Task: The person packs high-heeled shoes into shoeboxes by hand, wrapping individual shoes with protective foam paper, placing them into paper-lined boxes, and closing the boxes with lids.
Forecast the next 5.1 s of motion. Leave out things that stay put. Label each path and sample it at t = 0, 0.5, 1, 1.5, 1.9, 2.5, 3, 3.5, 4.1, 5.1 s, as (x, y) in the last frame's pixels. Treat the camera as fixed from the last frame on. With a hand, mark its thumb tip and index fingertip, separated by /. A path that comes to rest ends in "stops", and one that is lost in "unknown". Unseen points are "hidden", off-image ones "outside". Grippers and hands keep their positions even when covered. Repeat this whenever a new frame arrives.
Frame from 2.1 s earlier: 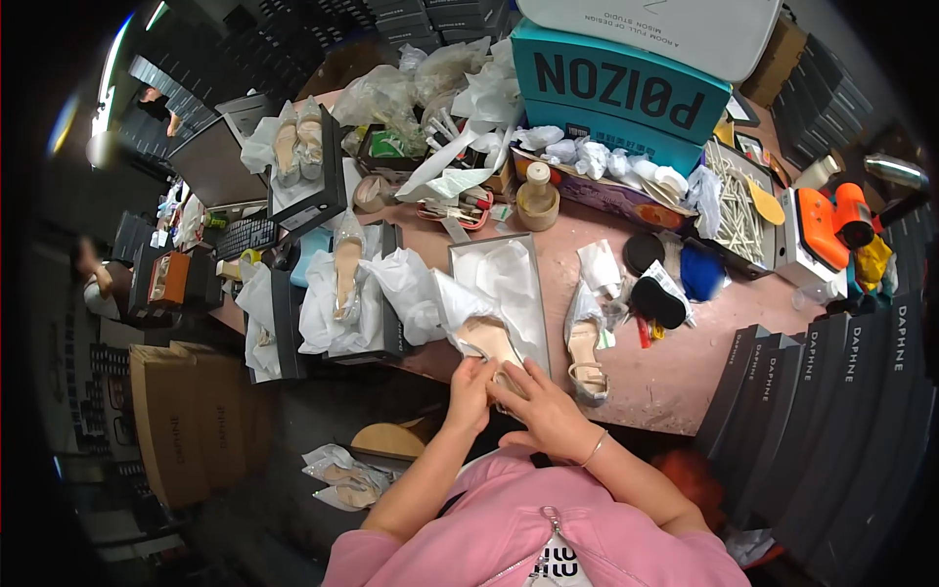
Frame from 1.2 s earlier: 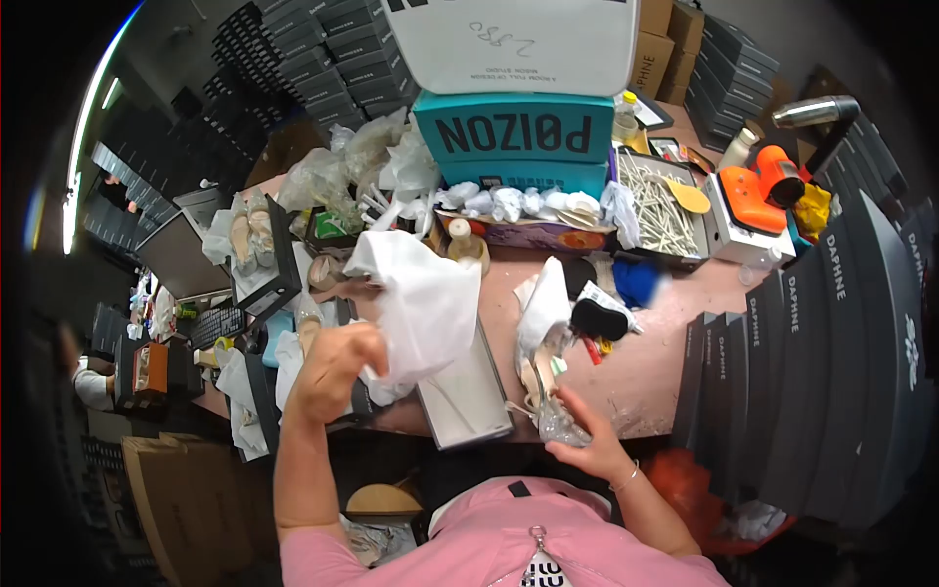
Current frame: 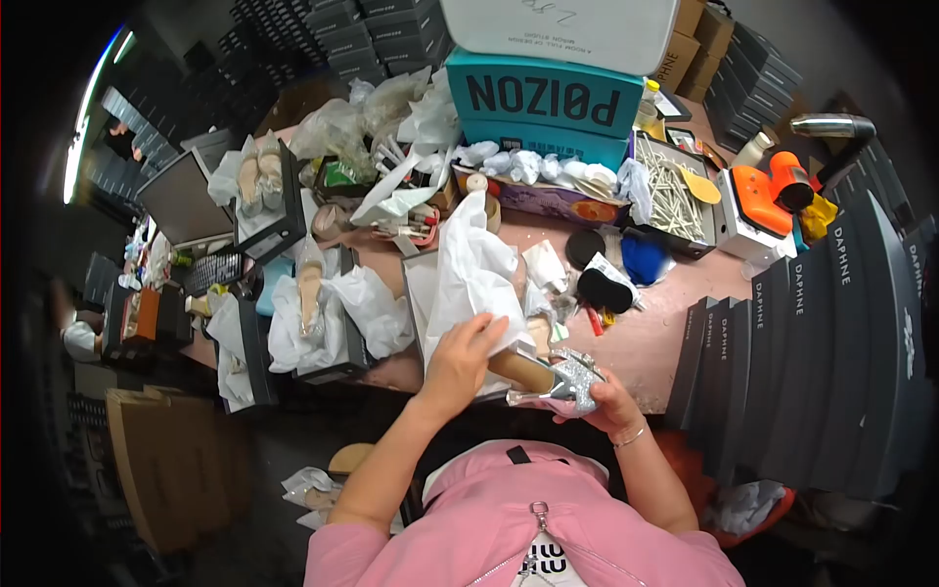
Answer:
silver high-heeled shoe: (531, 373) (546, 371) (561, 371) hidden hidden hidden hidden hidden (620, 344) (620, 344)
silver high-heeled shoe: (538, 329) (538, 329) (538, 329) (538, 329) (538, 329) (538, 329) (538, 329) (538, 329) (480, 380) (540, 358)
white foam shoe pouch: (472, 279) (481, 308) (486, 309) (605, 336) (621, 367) (614, 367) (640, 351) (615, 328) stops
white foam shoe pouch: (373, 308) (373, 308) (373, 308) (373, 308) (373, 308) (373, 308) (373, 308) (372, 306) (370, 308) (471, 282)
left hand: (478, 351)/(499, 320) (497, 347)/(515, 323) (516, 358)/(529, 327) (616, 425)/(641, 405) (614, 429)/(639, 414) (633, 389)/(638, 379) (401, 336)/(391, 306) (390, 329)/(387, 329) (400, 315)/(401, 314) (513, 358)/(515, 337)
right hand: (597, 386)/(555, 362) (626, 374)/(573, 360) (611, 381)/(571, 361) (592, 406)/(596, 379) (620, 396)/(626, 378) (627, 416)/(657, 355) (681, 330)/(678, 323) (546, 403)/(553, 362) (584, 391)/(545, 387) (516, 369)/(506, 353)

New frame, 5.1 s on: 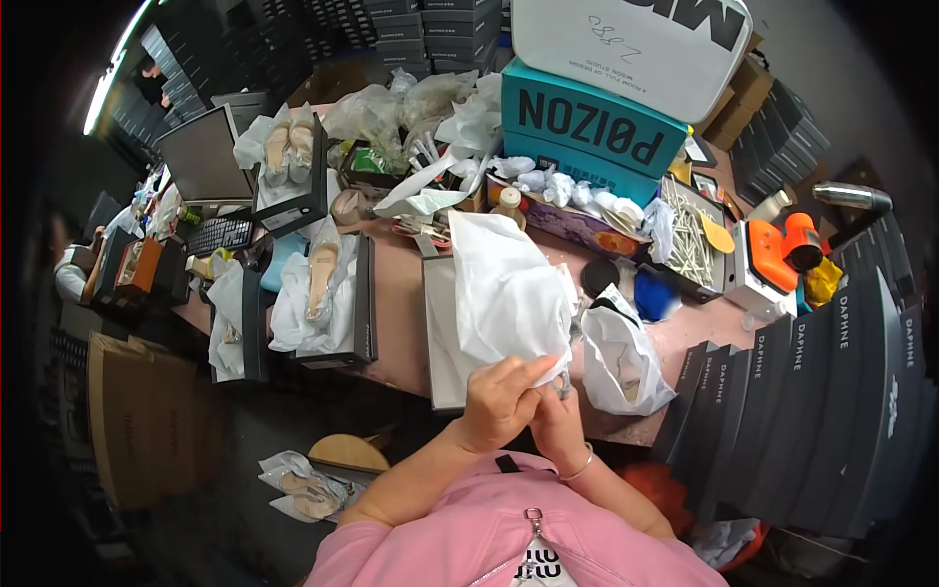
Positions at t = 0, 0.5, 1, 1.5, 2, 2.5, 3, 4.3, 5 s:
white foam shoe pouch: (508, 296) (498, 328) (533, 386) (541, 379) (541, 386) (553, 371) (554, 363) (492, 343) (579, 337)
left hand: (539, 376)/(546, 356) (529, 387)/(528, 375) (495, 362)/(499, 356) (511, 367)/(516, 363) (520, 397)/(544, 379) (529, 402)/(544, 388) (528, 368)/(540, 362) (406, 321)/(434, 288) (538, 419)/(548, 378)
right hand: (533, 386)/(523, 369) (559, 354)/(543, 344) (537, 389)/(543, 371) (553, 397)/(563, 377) (543, 412)/(540, 395) (550, 411)/(553, 411) (564, 398)/(573, 400) (576, 344)/(559, 333) (577, 368)/(577, 352)

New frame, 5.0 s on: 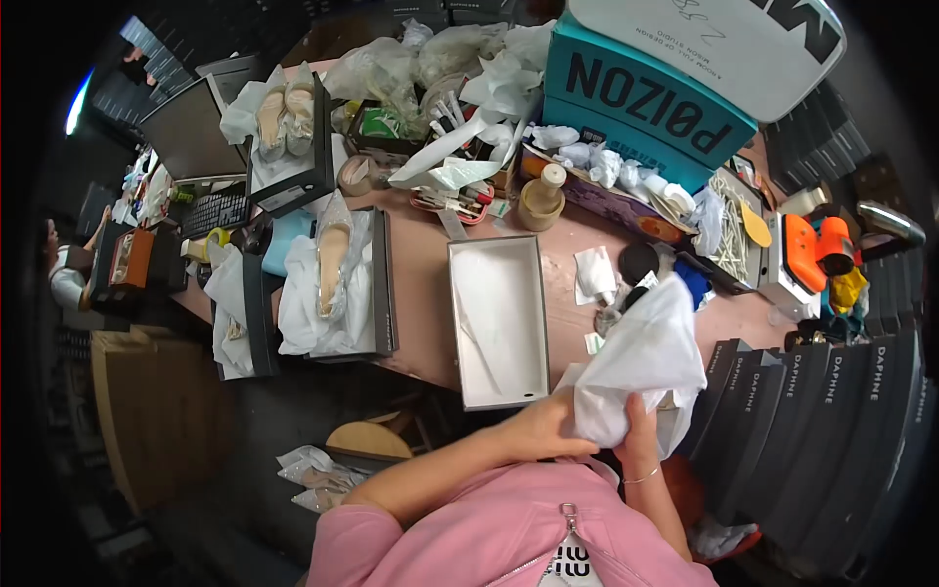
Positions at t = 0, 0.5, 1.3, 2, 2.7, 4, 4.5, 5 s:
white foam shoe pouch: (671, 421) (671, 421) (671, 421) (671, 421) (671, 421) (662, 403) (502, 294) (496, 304)
white foam shoe pouch: (638, 360) (611, 346) (471, 358) (478, 369) (471, 312) (494, 321) hidden hidden
white box liner paper: (487, 329) (507, 309) (511, 303) (480, 301) (494, 301) (523, 316) hidden hidden
left hand: (589, 442)/(599, 395) (507, 314)/(521, 303) (504, 316)/(523, 309) (497, 334)/(498, 331) (479, 408)/(469, 384) (623, 419)/(637, 375) (493, 287)/(482, 264) (518, 299)/(492, 283)
right hand: (634, 393)/(626, 363) (587, 405)/(597, 368) (492, 370)/(500, 351) (512, 359)/(519, 322) (497, 356)/(501, 328) (585, 483)/(573, 458) (500, 357)/(534, 311) (509, 329)/(527, 300)

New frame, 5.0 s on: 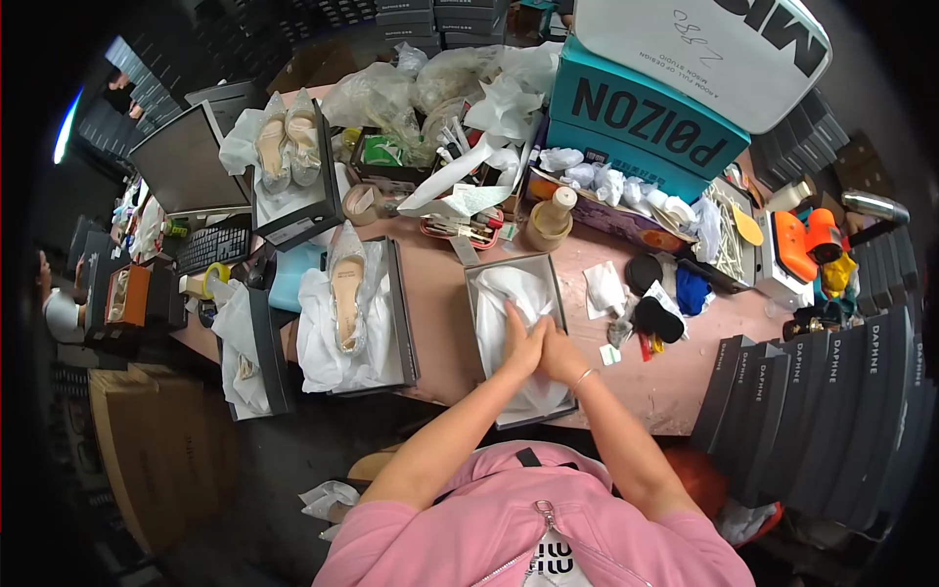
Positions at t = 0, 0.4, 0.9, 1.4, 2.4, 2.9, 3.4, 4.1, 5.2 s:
white foam shoe pouch: (516, 326) (524, 335) (565, 329) (516, 346) hidden hidden hidden hidden hidden
gray shoebox with white interior: (521, 340) (520, 340) (576, 358) (515, 353) (531, 375) hidden hidden hidden hidden
gray shoebox lid with white logo: hidden hidden (565, 413) (579, 359) (539, 373) hidden hidden hidden hidden
gray shoebox with white interior: (295, 185) (295, 185) (295, 185) (295, 185) (295, 185) (295, 185) (295, 185) (299, 189) (518, 373)
silver pointed high heel: (302, 142) (302, 142) (302, 142) (302, 142) (302, 142) (302, 142) (302, 142) (297, 135) (538, 338)
silver pointed high heel: (271, 147) (271, 147) (271, 147) (271, 147) (271, 147) (271, 147) (271, 147) (269, 148) (504, 346)
white foam wrapping sheet: (242, 142) (242, 142) (242, 142) (242, 142) (242, 142) (242, 142) (242, 142) (239, 145) (461, 320)
left hand: (538, 319)/(509, 305) (534, 419)/(534, 407) (578, 413)/(567, 403) (524, 445)/(521, 441) (502, 388)/(510, 375) unknown
right hand: (532, 349)/(545, 320) (582, 416)/(583, 393) (586, 395)/(588, 383) (545, 447)/(552, 428) (563, 404)/(581, 373) unknown

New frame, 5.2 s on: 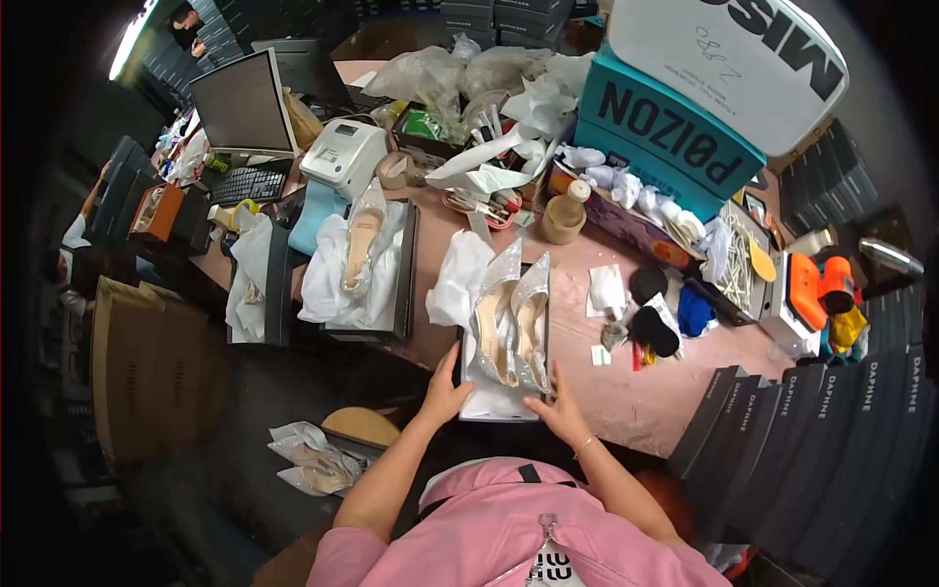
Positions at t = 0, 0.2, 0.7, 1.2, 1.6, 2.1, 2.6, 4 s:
silver pointed high heel: (531, 320) (531, 320) (588, 331) stops
silver pointed high heel: (494, 316) (497, 318) (494, 306) (513, 300) (634, 363) stops
white foam wrapping sheet: (458, 280) (461, 280) (461, 280) (461, 280) (505, 292) (479, 236) (494, 227) (494, 227)
translucent white wrapping sheet: hidden hidden hidden hidden (490, 366) (504, 324) (499, 325) (463, 301)
translucent white wrapping sheet: hidden hidden hidden hidden hidden hidden (526, 367) (722, 317)
left hand: (466, 383)/(454, 342) (481, 379)/(471, 348) (500, 355)/(485, 322) (495, 344)/(500, 319) (486, 281)/(484, 277) (460, 290)/(452, 268) (469, 276)/(478, 272) (425, 287)/(427, 281)
right hand: (527, 404)/(546, 365) (526, 391)/(538, 360) (581, 399)/(593, 385) (521, 381)/(536, 363) (620, 429)/(631, 421) (495, 371)/(497, 347) (567, 404)/(566, 398) (751, 332)/(740, 321)

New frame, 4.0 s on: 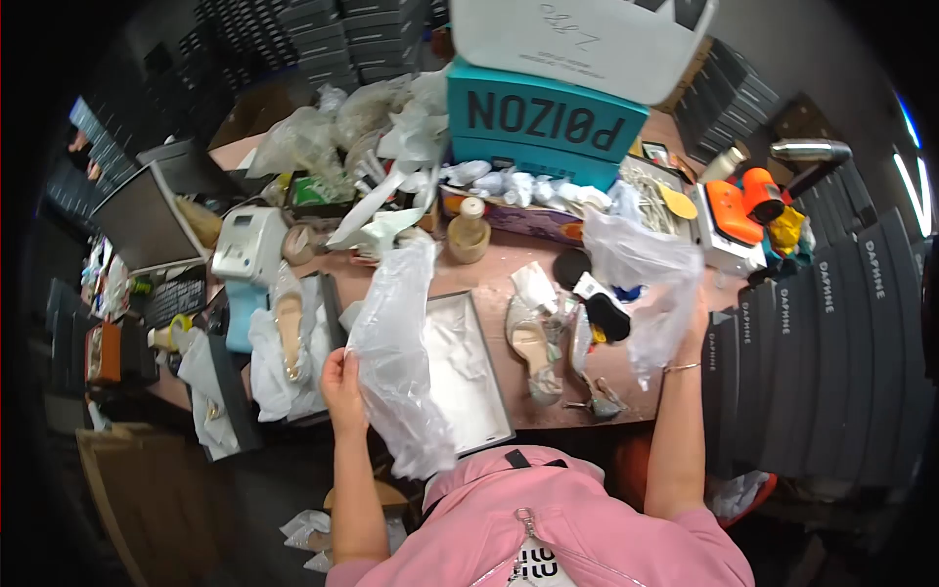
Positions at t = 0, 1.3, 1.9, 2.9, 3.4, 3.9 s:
translucent white wrapping sheet: (399, 352) (454, 398) (454, 398) (454, 398) (454, 398) hidden
translucent white wrapping sheet: (650, 279) (449, 380) (489, 328) (448, 347) (560, 396) (606, 430)
left hand: (357, 356)/(358, 349) (369, 362)/(370, 349) (351, 287)/(336, 277) (408, 361)/(417, 378) (481, 415)/(468, 395) (482, 377)/(485, 360)
right hand: (684, 281)/(669, 275) (557, 377)/(561, 370) (640, 354)/(635, 354) (534, 337)/(532, 338) (536, 413)/(537, 401) (617, 422)/(616, 410)

